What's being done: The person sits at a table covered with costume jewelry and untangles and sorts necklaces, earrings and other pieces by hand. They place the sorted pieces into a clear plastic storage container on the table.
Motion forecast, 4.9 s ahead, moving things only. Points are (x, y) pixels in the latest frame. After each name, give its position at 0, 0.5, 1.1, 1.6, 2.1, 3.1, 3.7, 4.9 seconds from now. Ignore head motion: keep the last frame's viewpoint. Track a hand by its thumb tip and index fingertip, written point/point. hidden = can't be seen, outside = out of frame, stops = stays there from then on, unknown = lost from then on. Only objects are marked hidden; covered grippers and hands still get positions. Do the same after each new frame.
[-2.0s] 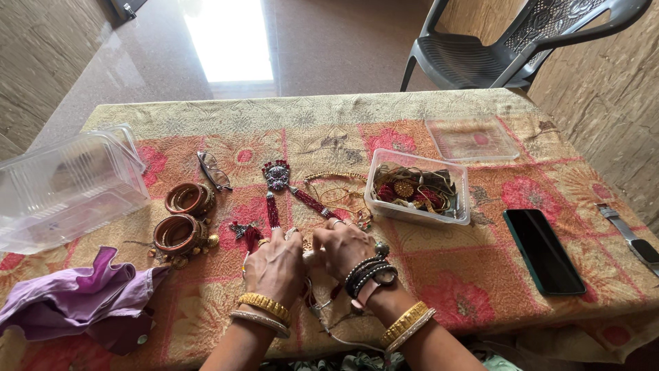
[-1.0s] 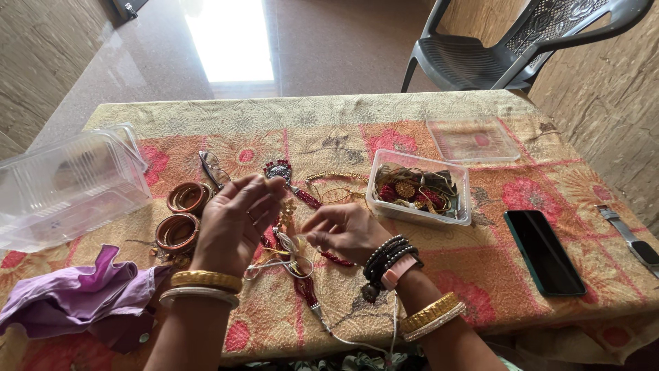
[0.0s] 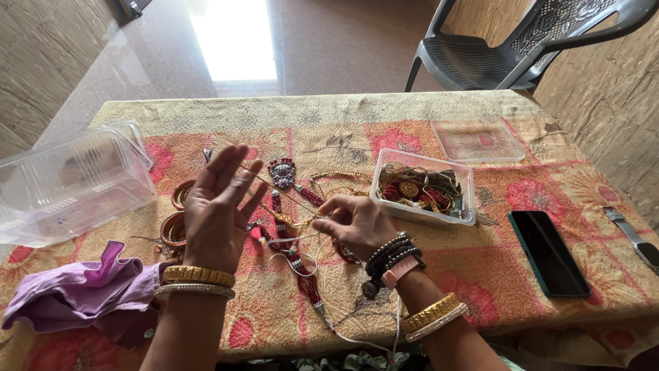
gold choker necklace with tie cords: (285, 220) (276, 222) (312, 218) (311, 219) (312, 220) (302, 246) (318, 244) (329, 245)
left hand: (245, 177)/(233, 148) (258, 197)/(235, 174) (322, 220)/(322, 209) (305, 203)/(303, 202) (311, 202)/(310, 206) (302, 195)/(301, 191) (301, 188)/(297, 195) (296, 209)/(291, 208)
right hand: (319, 223)/(322, 217) (344, 191)/(348, 190) (345, 191)/(343, 189) (321, 205)/(324, 204) (326, 205)/(324, 204) (327, 204)/(326, 200) (339, 195)/(336, 193) (334, 198)/(346, 168)

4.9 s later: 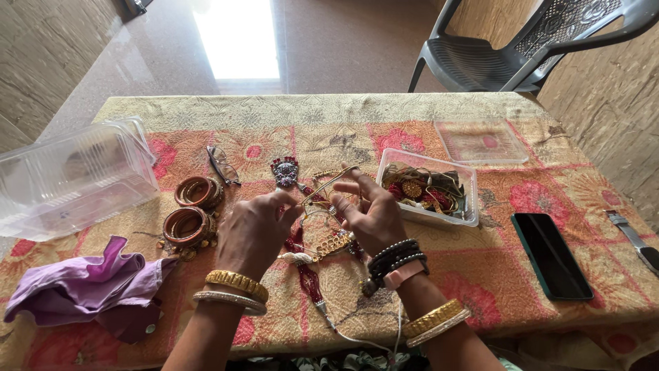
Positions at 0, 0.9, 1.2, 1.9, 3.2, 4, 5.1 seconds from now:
left hand: (299, 208)/(294, 206) (300, 188)/(305, 188) (300, 187)/(306, 186) (331, 210)/(323, 208) (306, 204)/(310, 198) (315, 203)/(312, 205) (306, 202)/(303, 188)
right hand: (337, 197)/(349, 167) (343, 186)/(351, 175) (327, 200)/(324, 189) (341, 185)/(344, 188) (336, 195)/(336, 199) (341, 193)/(338, 184) (349, 182)/(346, 186)

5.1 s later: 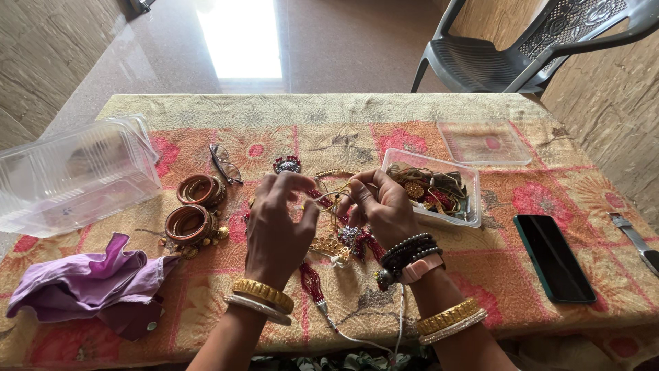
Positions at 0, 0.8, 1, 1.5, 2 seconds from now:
left hand: (311, 201)/(308, 187) (318, 198)/(317, 201) (308, 194)/(308, 194) (299, 188)/(304, 188) (319, 207)/(321, 207)
right hand: (354, 181)/(351, 185) (341, 189)/(343, 196) (345, 188)/(343, 188) (347, 190)/(346, 186) (381, 163)/(356, 180)

